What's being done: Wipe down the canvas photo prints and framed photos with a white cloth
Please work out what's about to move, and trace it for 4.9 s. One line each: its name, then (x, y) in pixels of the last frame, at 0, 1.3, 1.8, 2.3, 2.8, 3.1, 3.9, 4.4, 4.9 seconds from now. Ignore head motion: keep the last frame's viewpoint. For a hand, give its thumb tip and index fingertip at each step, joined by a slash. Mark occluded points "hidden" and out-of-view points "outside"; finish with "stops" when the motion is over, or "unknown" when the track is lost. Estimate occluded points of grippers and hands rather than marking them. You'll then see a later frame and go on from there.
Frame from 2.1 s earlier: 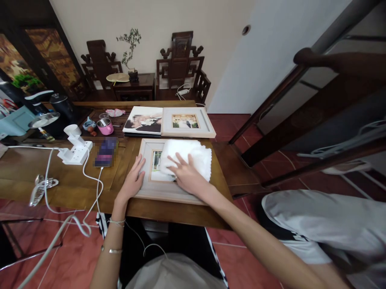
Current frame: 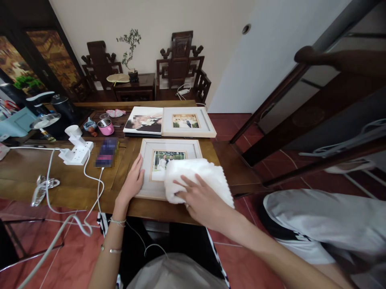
white cloth: (196, 181) (179, 181) (205, 171) (192, 142) (173, 143) (205, 145) (200, 146) (206, 184) (196, 149)
right hand: (190, 203)/(174, 197) (173, 205)/(158, 197) (209, 194)/(194, 188) (184, 153)/(176, 145) (174, 156)/(160, 153) (205, 158)/(189, 153) (198, 161)/(185, 154) (204, 209)/(185, 195) (186, 161)/(178, 155)

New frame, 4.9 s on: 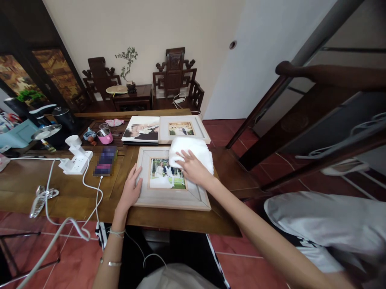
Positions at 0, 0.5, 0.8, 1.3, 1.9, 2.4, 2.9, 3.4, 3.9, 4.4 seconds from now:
white cloth: (191, 156) (192, 182) (190, 153) (184, 194) (182, 171) (172, 166) (165, 183) (161, 161) (200, 185) (169, 188)
right hand: (183, 168)/(174, 162) (184, 200)/(173, 194) (179, 164)/(173, 157) (180, 217)/(166, 209) (174, 188)/(164, 183) (164, 180)/(155, 174) (160, 204)/(150, 201) (150, 175)/(145, 172) (196, 206)/(185, 210) (160, 210)/(150, 205)

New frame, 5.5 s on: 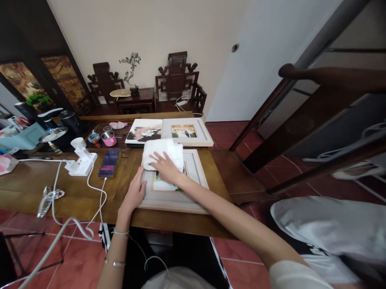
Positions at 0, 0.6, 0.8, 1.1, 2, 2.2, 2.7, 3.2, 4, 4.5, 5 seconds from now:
white cloth: (163, 156) (207, 172) (205, 193) (198, 170) (194, 169) (194, 156) (185, 191) (187, 157) (184, 163) (179, 193) (183, 159)
left hand: (146, 181)/(145, 166) (144, 180)/(148, 169) (145, 181)/(151, 171) (145, 181)/(153, 174) (148, 181)/(151, 171) stops
right hand: (163, 170)/(149, 164) (210, 188)/(192, 183) (211, 220)/(187, 212) (189, 183)/(181, 177) (182, 183)/(176, 176) (182, 167)/(177, 161) (183, 216)/(169, 211) (177, 172)/(171, 168) (173, 176)/(168, 170) (172, 216)/(160, 211) (174, 172)/(167, 166)

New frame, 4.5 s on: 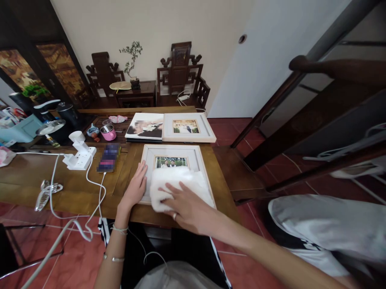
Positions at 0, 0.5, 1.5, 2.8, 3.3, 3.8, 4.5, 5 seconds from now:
white cloth: (180, 189) (184, 155) (177, 163) (160, 152) (194, 146) (163, 149) (214, 180) (203, 152)
right hand: (172, 212)/(160, 207) (175, 168)/(167, 161) (169, 179)/(160, 172) (151, 164)/(145, 159) (190, 154)/(178, 149) (161, 159)/(151, 159) (214, 196)/(194, 193) (204, 166)/(188, 160)

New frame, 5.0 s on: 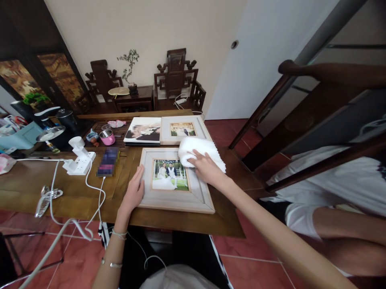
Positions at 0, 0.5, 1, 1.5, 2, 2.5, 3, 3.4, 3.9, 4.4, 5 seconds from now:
white cloth: (200, 154) (213, 199) (199, 152) (209, 200) (180, 195) (204, 169) (212, 196) (204, 166) (206, 181) (198, 166) (200, 198)
right hand: (202, 168)/(187, 162) (215, 223)/(192, 216) (191, 163)/(184, 157) (202, 224)/(187, 213) (170, 214)/(160, 208) (203, 188)/(190, 182) (211, 221)/(195, 214) (198, 181)/(188, 174) (198, 200)/(187, 192) (189, 183)/(181, 175) (193, 220)/(177, 211)

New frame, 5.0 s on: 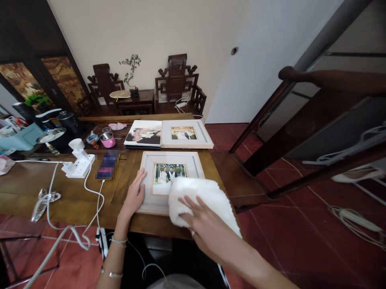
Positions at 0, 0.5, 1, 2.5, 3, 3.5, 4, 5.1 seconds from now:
white cloth: (201, 204) (195, 157) (197, 199) (194, 159) (195, 204) (188, 158) (182, 205) (174, 173)
right hand: (194, 227)/(177, 218) (191, 171)/(179, 161) (212, 225)/(179, 220) (192, 174)/(179, 164) (195, 230)/(174, 221) (183, 173)/(171, 166) (184, 230)/(161, 222) (171, 191)/(155, 184)

